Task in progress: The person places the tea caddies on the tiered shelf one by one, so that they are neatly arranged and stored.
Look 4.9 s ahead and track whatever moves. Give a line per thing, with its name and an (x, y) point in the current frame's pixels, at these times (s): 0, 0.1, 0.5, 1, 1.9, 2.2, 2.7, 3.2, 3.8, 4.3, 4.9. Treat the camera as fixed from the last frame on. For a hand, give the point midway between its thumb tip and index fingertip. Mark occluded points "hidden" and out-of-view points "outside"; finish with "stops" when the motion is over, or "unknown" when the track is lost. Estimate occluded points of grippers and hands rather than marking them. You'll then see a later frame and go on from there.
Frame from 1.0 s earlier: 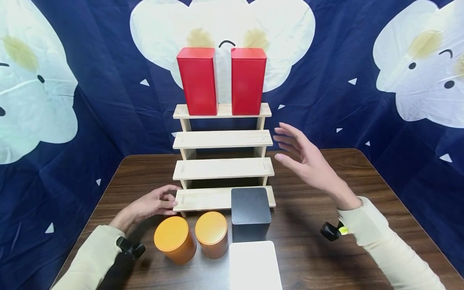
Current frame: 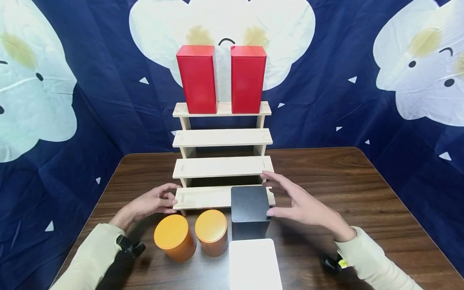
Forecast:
black rectangular tea caddy: (250, 213) (250, 213) (250, 213) (249, 212) (260, 199) (257, 192) (249, 179) (239, 157) (221, 141) (205, 128) (198, 123)
right hand: (260, 193) (258, 197) (255, 206) (253, 207) (266, 189) (263, 182) (255, 169) (246, 148) (229, 128) (213, 116) (203, 105)

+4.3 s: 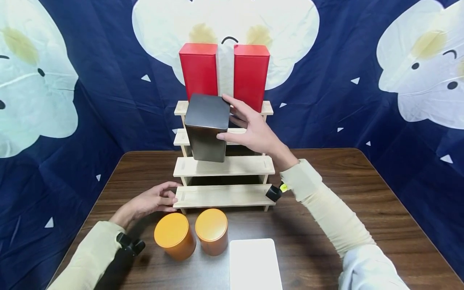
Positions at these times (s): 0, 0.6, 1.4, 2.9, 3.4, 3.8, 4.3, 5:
black rectangular tea caddy: (207, 126) (200, 121) (199, 115) stops
right hand: (215, 115) (206, 103) (203, 96) (204, 94) (211, 97) (223, 105) (229, 124) (243, 149)

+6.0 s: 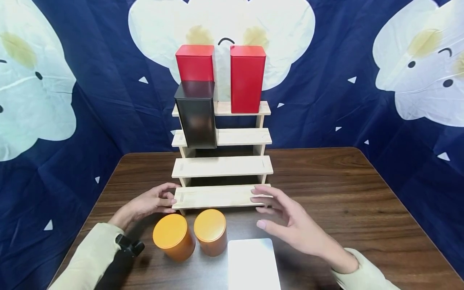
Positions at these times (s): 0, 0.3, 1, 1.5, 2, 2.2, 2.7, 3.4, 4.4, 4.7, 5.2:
white rectangular tea caddy: (253, 267) (253, 267) (253, 267) (253, 268) (252, 268) (253, 268) (258, 259) (261, 227) (258, 187) (258, 166) (254, 133)
right hand: (252, 206) (250, 224) (254, 257) (256, 265) (254, 266) (256, 264) (265, 252) (270, 221) (265, 179) (267, 158) (263, 122)

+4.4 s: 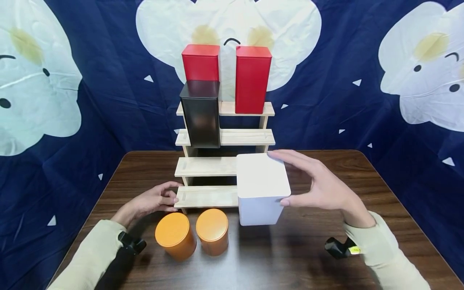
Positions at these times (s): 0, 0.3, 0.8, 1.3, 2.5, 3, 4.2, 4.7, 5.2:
white rectangular tea caddy: (262, 188) (262, 167) (259, 134) (252, 125) (253, 114) stops
right hand: (269, 180) (271, 159) (268, 123) (259, 111) (260, 97) (262, 96) (241, 143) (225, 167) (216, 189)

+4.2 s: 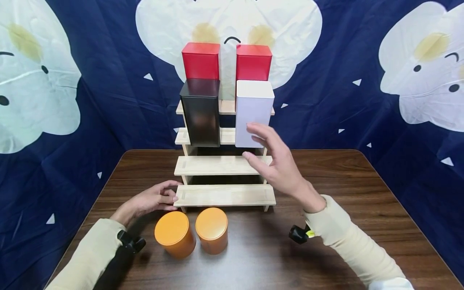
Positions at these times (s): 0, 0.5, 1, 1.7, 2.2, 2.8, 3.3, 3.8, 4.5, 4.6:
orange round tea caddy: (212, 230) (212, 230) (212, 230) (212, 230) (212, 230) (210, 228) (206, 200) (202, 185) stops
right hand: (241, 141) (225, 166) (215, 187) (204, 219) (204, 226) (203, 222) (200, 194) (196, 177) (194, 173) (193, 172)

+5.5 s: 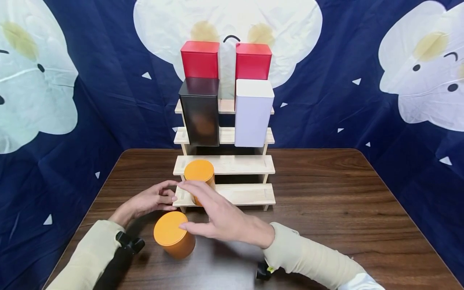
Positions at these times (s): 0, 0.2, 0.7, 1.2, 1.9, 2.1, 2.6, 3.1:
orange round tea caddy: (174, 234) (174, 234) (174, 234) (174, 234) (182, 241) (193, 237) (218, 215) (239, 190)
right hand: (173, 206) (168, 217) (166, 229) (166, 231) (177, 237) (189, 234) (215, 210) (236, 185)

